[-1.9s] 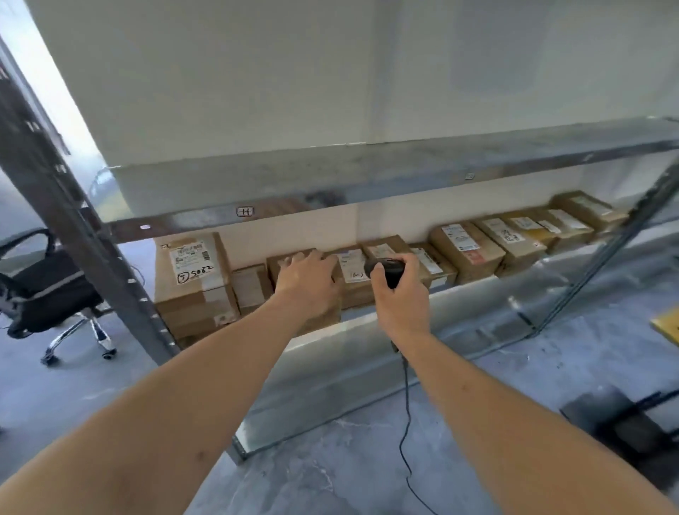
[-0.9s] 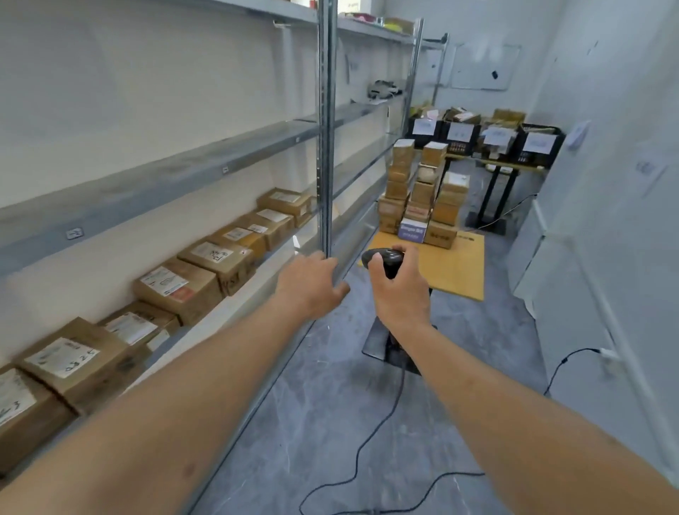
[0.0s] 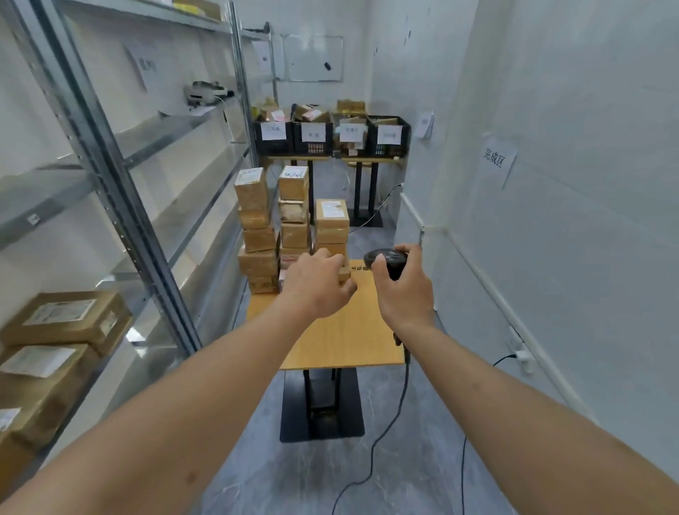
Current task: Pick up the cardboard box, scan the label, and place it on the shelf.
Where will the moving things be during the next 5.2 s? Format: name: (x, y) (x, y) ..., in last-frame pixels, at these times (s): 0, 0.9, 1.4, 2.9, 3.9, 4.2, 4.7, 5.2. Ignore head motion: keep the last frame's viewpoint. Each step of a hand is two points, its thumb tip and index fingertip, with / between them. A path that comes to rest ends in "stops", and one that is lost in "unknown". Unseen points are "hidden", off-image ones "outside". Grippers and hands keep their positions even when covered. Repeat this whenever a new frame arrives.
black corded barcode scanner: (387, 261) (376, 201) (370, 203) (355, 204) (377, 208) (367, 217) (304, 239) (251, 262)
cardboard box with red-marked white label: (332, 218) (332, 218) (331, 215) (335, 229) (347, 236) (321, 253) (252, 282) (187, 312)
left hand: (356, 279)/(341, 261) (359, 212)/(345, 209) (356, 215)/(335, 205) (331, 221)/(317, 211) (352, 245)/(336, 212) (341, 264)/(318, 227) (280, 296)/(240, 258) (204, 339)/(151, 298)
right hand: (381, 254)/(393, 251) (373, 196)/(377, 196) (368, 199)/(372, 199) (352, 200)/(357, 200) (375, 203)/(378, 203) (366, 209)/(365, 211) (301, 229)/(302, 230) (247, 252)/(247, 251)

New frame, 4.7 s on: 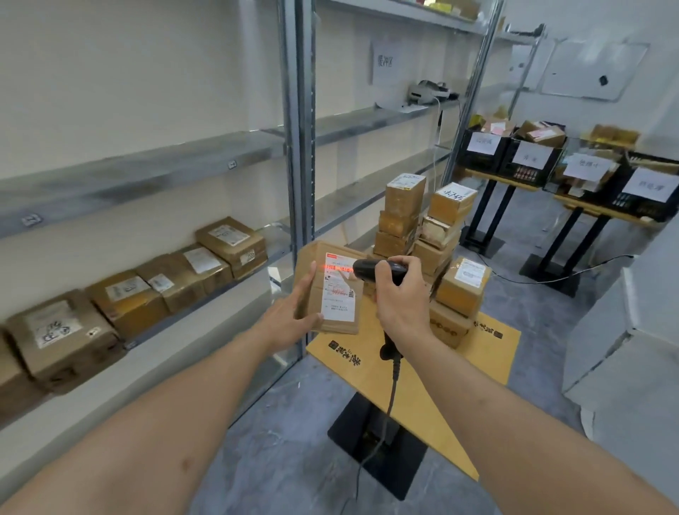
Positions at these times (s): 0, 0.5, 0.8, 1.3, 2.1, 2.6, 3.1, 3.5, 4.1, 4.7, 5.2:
black corded barcode scanner: (381, 272) (302, 269) (241, 279) (107, 311) outside outside outside outside outside outside outside
cardboard box with red-marked white label: (331, 287) (254, 285) (198, 301) (69, 345) outside outside outside outside outside outside outside
left hand: (332, 317)/(316, 260) (244, 316)/(224, 259) (193, 331)/(167, 274) (54, 379)/outside outside unknown
right hand: (380, 260)/(386, 261) (300, 258)/(308, 257) (239, 269)/(247, 267) (99, 307)/(113, 294) outside unknown

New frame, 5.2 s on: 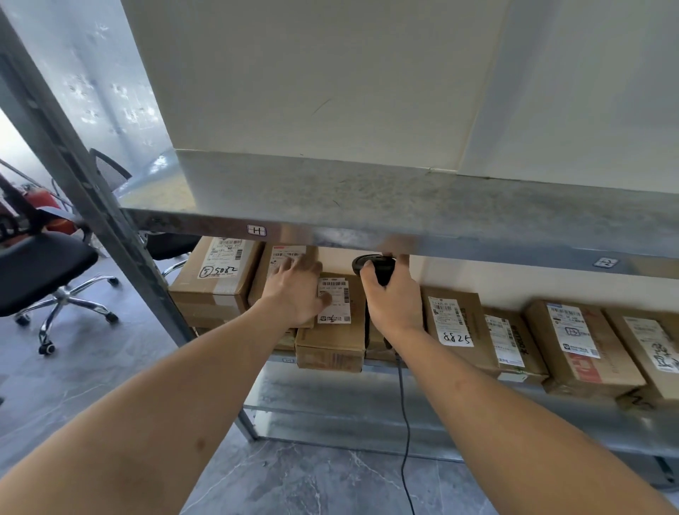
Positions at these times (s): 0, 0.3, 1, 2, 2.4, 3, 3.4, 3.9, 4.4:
black corded barcode scanner: (376, 267) (401, 302) outside hidden hidden hidden hidden hidden hidden
left hand: (332, 296)/(318, 267) (346, 315)/(345, 288) outside unknown
right hand: (368, 263)/(376, 266) (394, 294)/(415, 287) outside unknown

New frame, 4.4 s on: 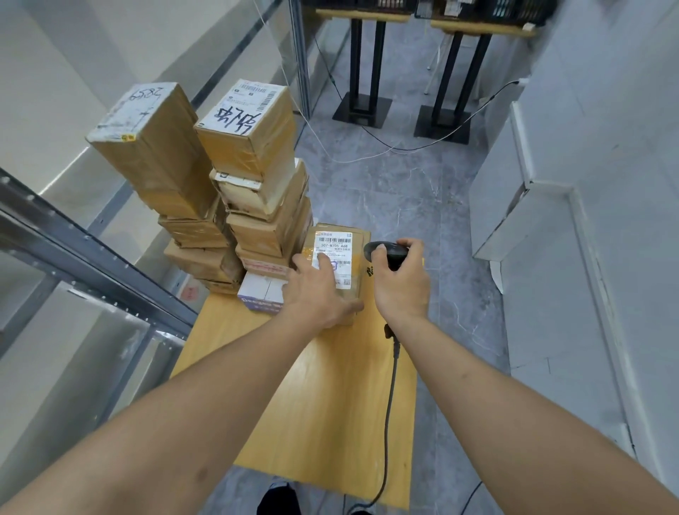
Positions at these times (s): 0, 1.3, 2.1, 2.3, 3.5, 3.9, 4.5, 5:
black corded barcode scanner: (387, 254) (361, 273) (276, 495) outside hidden hidden hidden hidden
small cardboard box with yellow tape: (337, 262) (351, 290) (271, 350) (188, 383) outside hidden hidden outside
left hand: (367, 301)/(319, 256) (320, 301)/(305, 254) (227, 452)/(155, 408) outside unknown
right hand: (384, 245)/(396, 245) (359, 266)/(373, 264) (256, 508)/(284, 452) outside unknown

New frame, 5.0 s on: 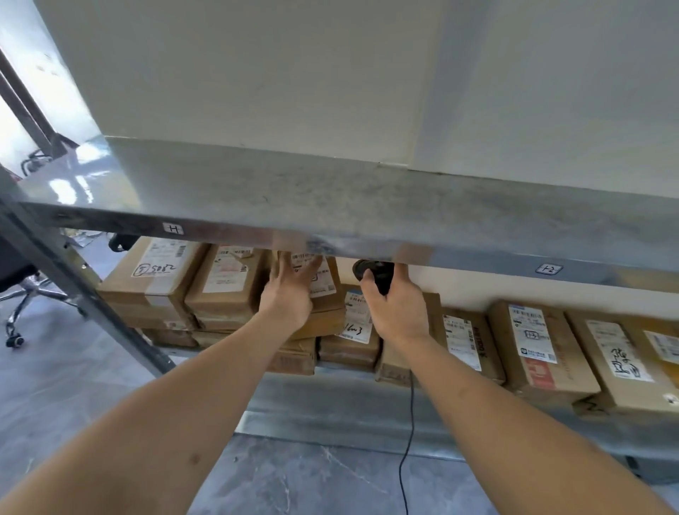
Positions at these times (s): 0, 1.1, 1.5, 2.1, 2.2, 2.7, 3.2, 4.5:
black corded barcode scanner: (375, 273) (393, 289) (520, 365) hidden hidden hidden hidden hidden
small cardboard box with yellow tape: (314, 289) (299, 271) (299, 271) (299, 271) hidden hidden hidden hidden
left hand: (300, 294)/(316, 254) (343, 313)/(342, 276) (450, 371)/(449, 334) outside outside unknown
right hand: (367, 271)/(380, 271) (386, 285)/(405, 275) (514, 358)/(542, 345) unknown

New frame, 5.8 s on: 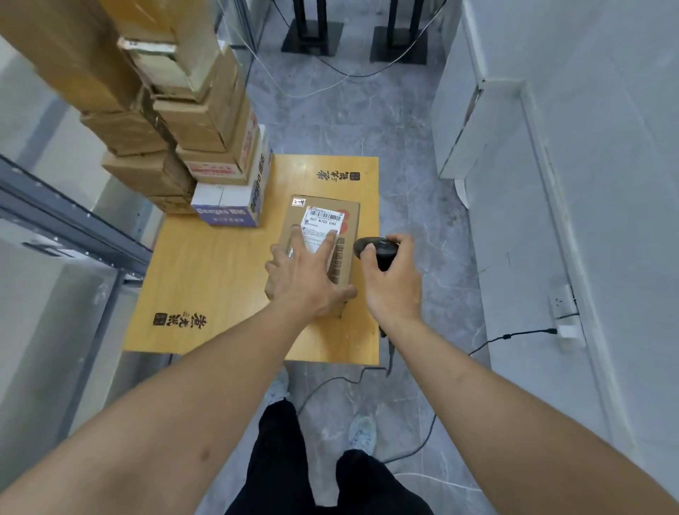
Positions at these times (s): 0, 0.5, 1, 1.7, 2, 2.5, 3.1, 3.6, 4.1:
black corded barcode scanner: (378, 251) (320, 306) (293, 313) (288, 318) (237, 316) (5, 337) outside hidden hidden
printed cardboard box with corner sticker: (318, 246) (267, 313) (270, 320) (271, 328) (236, 329) (62, 337) outside outside hidden
left hand: (359, 288)/(333, 230) (308, 356)/(276, 300) (244, 336)/(219, 312) (257, 345)/(230, 313) (219, 351)/(189, 307) (28, 373)/outside outside unknown
right hand: (372, 244)/(385, 240) (312, 299)/(329, 292) (288, 308)/(306, 300) (282, 314)/(300, 305) (231, 310)/(249, 301) outside/(23, 309) outside unknown

